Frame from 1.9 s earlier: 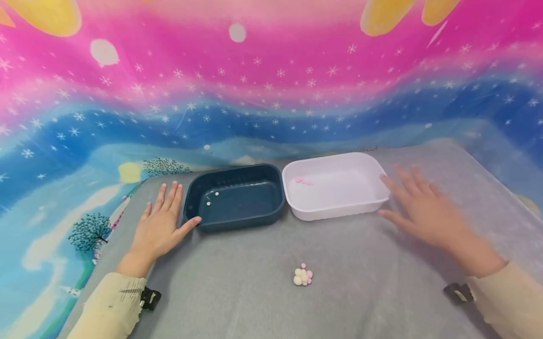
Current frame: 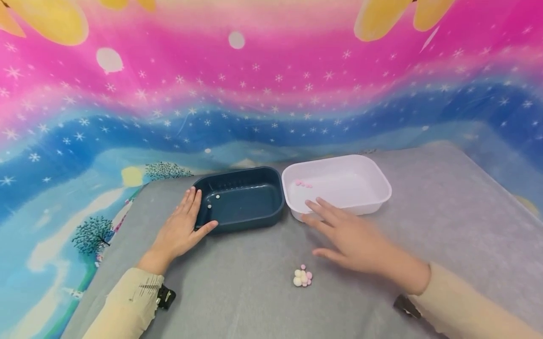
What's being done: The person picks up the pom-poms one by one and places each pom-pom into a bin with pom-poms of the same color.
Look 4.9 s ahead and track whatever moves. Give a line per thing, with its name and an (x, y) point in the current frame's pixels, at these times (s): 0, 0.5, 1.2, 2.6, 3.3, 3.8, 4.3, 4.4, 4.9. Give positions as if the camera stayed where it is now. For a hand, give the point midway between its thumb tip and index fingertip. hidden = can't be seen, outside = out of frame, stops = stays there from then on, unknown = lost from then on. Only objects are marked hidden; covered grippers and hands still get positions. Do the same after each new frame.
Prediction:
right hand: (308, 234) (292, 251) (291, 272) (301, 283) (300, 285) (297, 284) (296, 278) stops

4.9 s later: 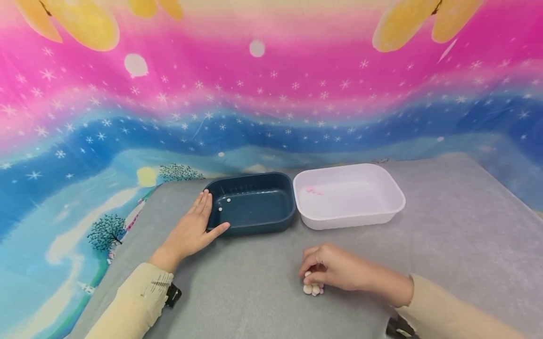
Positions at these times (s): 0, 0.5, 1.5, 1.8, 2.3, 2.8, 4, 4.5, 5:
small white pom-pom: (307, 274) (302, 268) (287, 266) (279, 263) (270, 254) (265, 245) hidden hidden hidden
right hand: (304, 283) (298, 278) (282, 275) (274, 273) (265, 264) (261, 253) (254, 223) (260, 209) (259, 209)

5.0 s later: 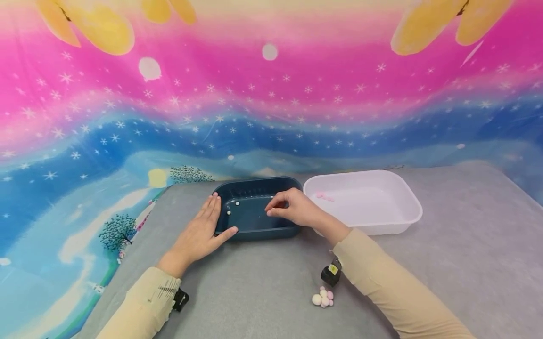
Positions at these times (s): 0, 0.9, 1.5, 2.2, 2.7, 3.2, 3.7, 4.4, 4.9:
right hand: (269, 214) (269, 215) (268, 217) (273, 216) (277, 218) (284, 222) (287, 227) (297, 242) (302, 255)

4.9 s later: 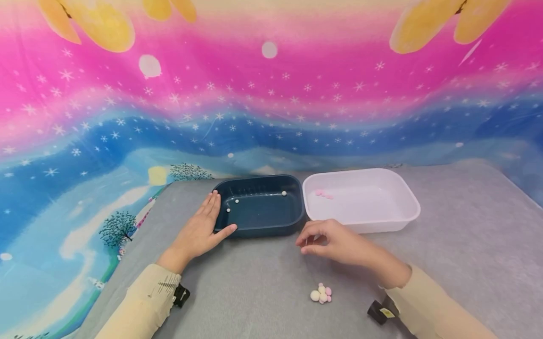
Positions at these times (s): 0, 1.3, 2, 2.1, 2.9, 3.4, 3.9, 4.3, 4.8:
right hand: (301, 252) (307, 285) (312, 299) (313, 301) (320, 304) (319, 303) stops

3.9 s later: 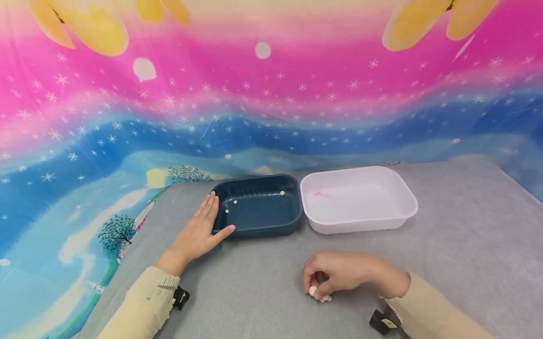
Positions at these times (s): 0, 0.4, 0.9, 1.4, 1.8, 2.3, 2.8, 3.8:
large white pom-pom: (312, 291) (312, 290) (311, 290) (308, 288) (308, 285) (305, 284) (302, 282) (294, 270)
right hand: (318, 300) (316, 300) (314, 299) (311, 297) (310, 294) (307, 291) (305, 290) (295, 276)

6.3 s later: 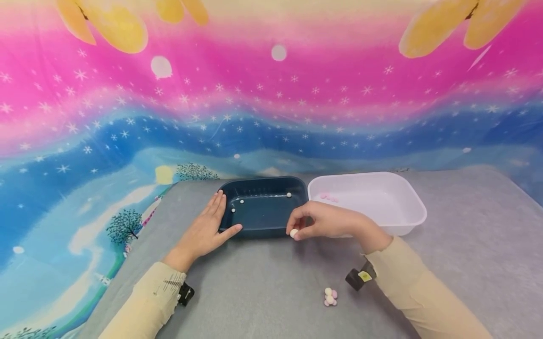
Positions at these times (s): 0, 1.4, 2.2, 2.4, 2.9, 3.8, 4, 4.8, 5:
large white pom-pom: (294, 234) (294, 210) (293, 206) (291, 210) hidden hidden hidden hidden hidden
right hand: (294, 239) (293, 213) (293, 209) (294, 209) (294, 208) (297, 208) (299, 209) (302, 217) (303, 218)

